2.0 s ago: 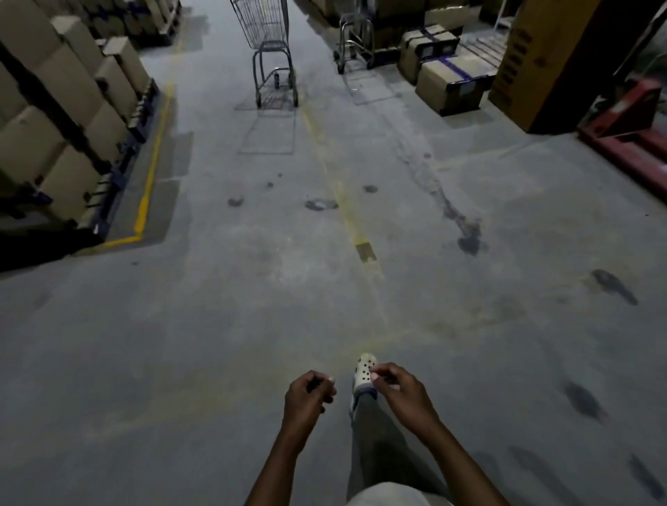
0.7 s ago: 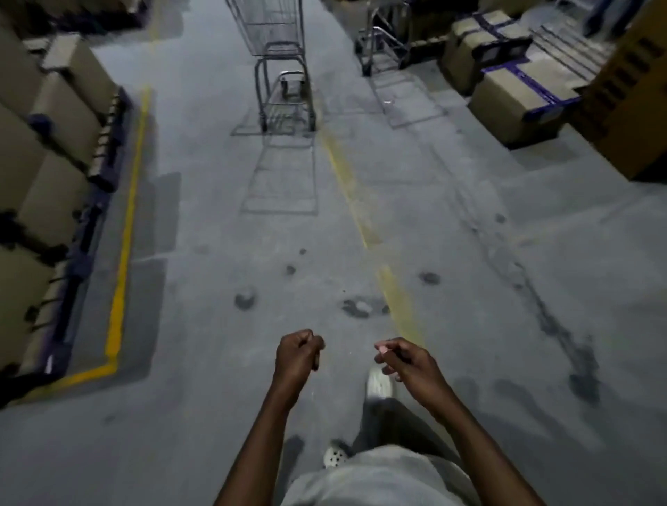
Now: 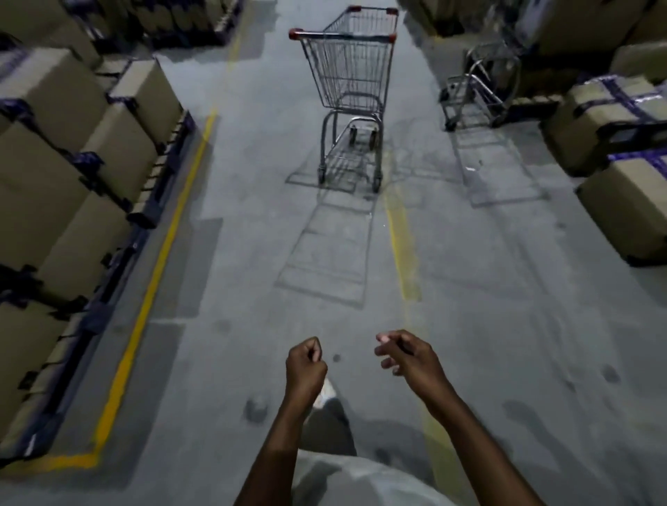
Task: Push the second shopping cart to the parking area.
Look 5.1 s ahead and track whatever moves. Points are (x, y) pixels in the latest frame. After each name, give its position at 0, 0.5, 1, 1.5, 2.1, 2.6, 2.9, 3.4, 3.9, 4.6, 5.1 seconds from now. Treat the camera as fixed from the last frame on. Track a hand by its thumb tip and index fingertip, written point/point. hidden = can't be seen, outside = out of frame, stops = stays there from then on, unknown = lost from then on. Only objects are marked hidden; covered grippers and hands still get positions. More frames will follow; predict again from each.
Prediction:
metal shopping cart with red corners: (351, 89) (351, 89) (351, 89) (351, 89) (364, 76) (367, 54) (367, 44) (364, 29) (363, 12) (360, 0) outside
left hand: (318, 368)/(313, 357) (323, 179)/(317, 167) (341, 108)/(347, 95) (346, 37)/(338, 27) (335, 14)/(320, 25) (353, 2)/(337, 13) outside/(345, 2) outside outside outside outside
right hand: (382, 336)/(376, 339) (358, 163)/(354, 162) (390, 69)/(388, 73) (365, 30)/(367, 28) (350, 20)/(367, 37) (366, 0)/(385, 11) outside outside outside outside outside

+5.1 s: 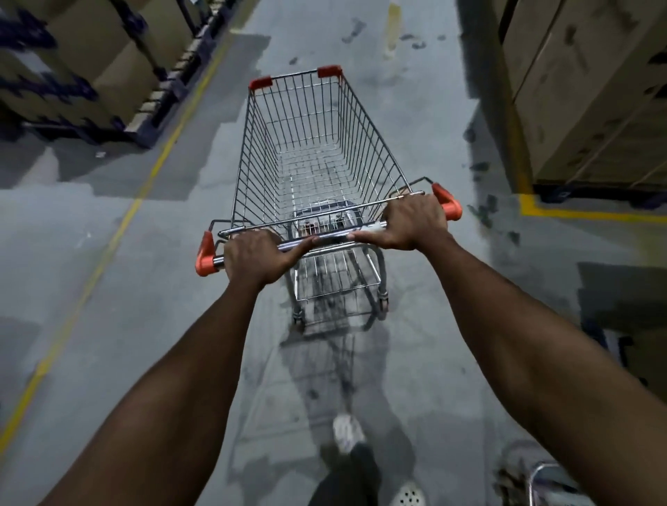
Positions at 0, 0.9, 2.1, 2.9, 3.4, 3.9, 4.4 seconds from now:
metal shopping cart with red corners: (318, 186) (301, 54) outside outside outside outside outside
left hand: (314, 239)/(268, 262) (317, 108)/(284, 141) (292, 23)/(280, 51) outside/(273, 4) outside outside outside
right hand: (354, 233)/(404, 228) (342, 100)/(376, 96) outside/(322, 2) outside outside outside outside

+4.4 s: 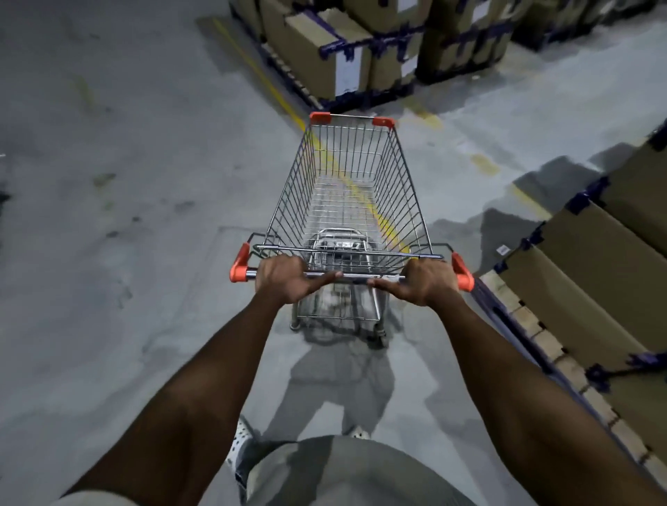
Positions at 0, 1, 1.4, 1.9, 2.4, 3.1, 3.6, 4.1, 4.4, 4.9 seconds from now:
metal shopping cart with red corners: (346, 217) (213, 240) (157, 232) (98, 186) (80, 122) (68, 48) (56, 5) outside outside outside
left hand: (340, 277)/(293, 287) (220, 308)/(177, 341) (172, 295)/(130, 332) (117, 240)/(81, 271) (89, 165)/(61, 193) (75, 81)/(52, 103) (61, 33)/(43, 53) outside/(54, 8) outside outside
right hand: (369, 283)/(417, 292) (253, 304)/(304, 287) (207, 287)/(260, 271) (149, 233)/(206, 225) (116, 160)/(160, 155) (99, 79)/(137, 80) (80, 33)/(116, 40) outside/(117, 1) outside outside

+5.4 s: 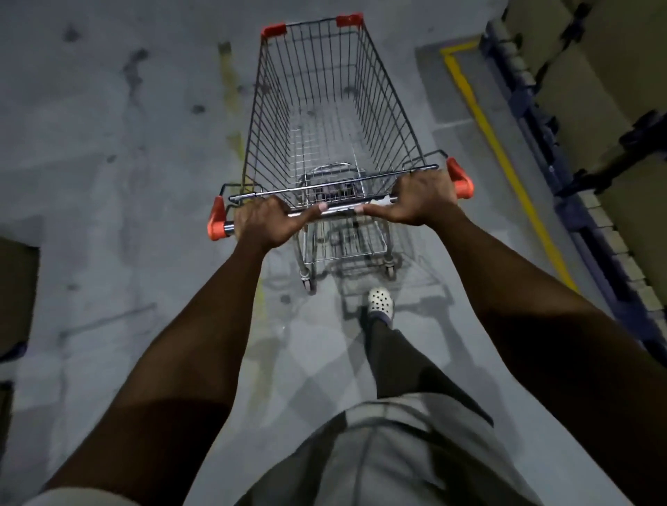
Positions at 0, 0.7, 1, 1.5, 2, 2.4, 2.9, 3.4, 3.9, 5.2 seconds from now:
metal shopping cart with red corners: (328, 141) outside outside outside outside outside outside outside outside outside
left hand: (325, 205)/(278, 229) (250, 10)/(220, 38) outside outside outside outside outside outside outside outside
right hand: (359, 209)/(411, 206) (277, 15)/(317, 20) outside outside outside outside outside outside outside outside

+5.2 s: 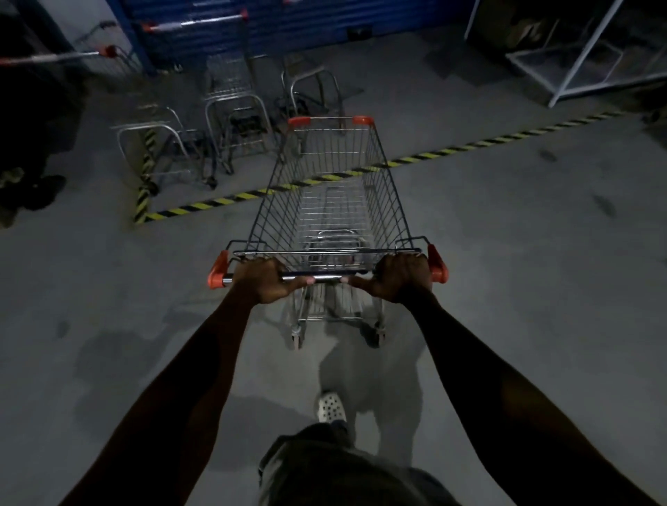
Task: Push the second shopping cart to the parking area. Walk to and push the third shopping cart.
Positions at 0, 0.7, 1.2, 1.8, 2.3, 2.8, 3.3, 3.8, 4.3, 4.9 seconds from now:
metal shopping cart with red corners: (331, 217) (364, 148) (378, 124) (400, 83) (404, 64) (399, 43) (390, 37) stops
left hand: (314, 273)/(291, 274) (332, 131)/(317, 137) (358, 83)/(345, 79) (392, 37)/(372, 35) (388, 35)/(382, 9) (402, 10)/outside (396, 2)/outside (391, 37)/(384, 33) (386, 82)/(383, 86) (429, 131)/(428, 131)
right hand: (344, 276)/(387, 280) (361, 122)/(390, 143) unknown

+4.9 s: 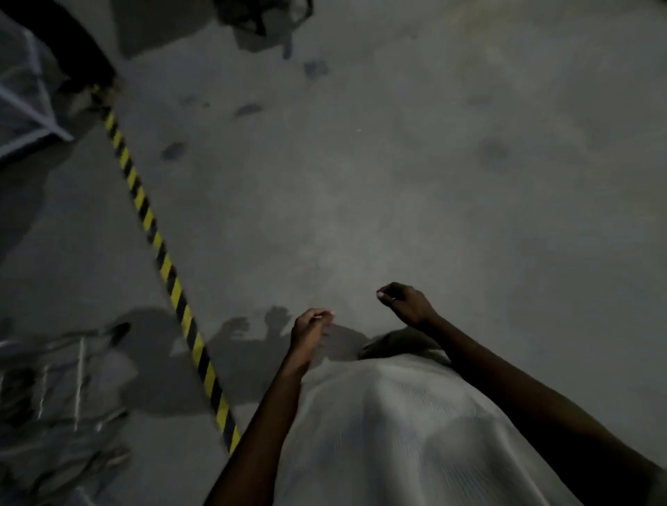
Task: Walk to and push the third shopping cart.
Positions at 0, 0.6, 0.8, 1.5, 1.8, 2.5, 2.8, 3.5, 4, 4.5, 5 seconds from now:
left hand: (337, 313)/(338, 315) (574, 248)/(580, 248) (658, 249)/outside outside outside outside outside outside outside outside outside
right hand: (384, 294)/(384, 297) (640, 272)/(627, 276) outside outside outside outside outside outside outside outside outside

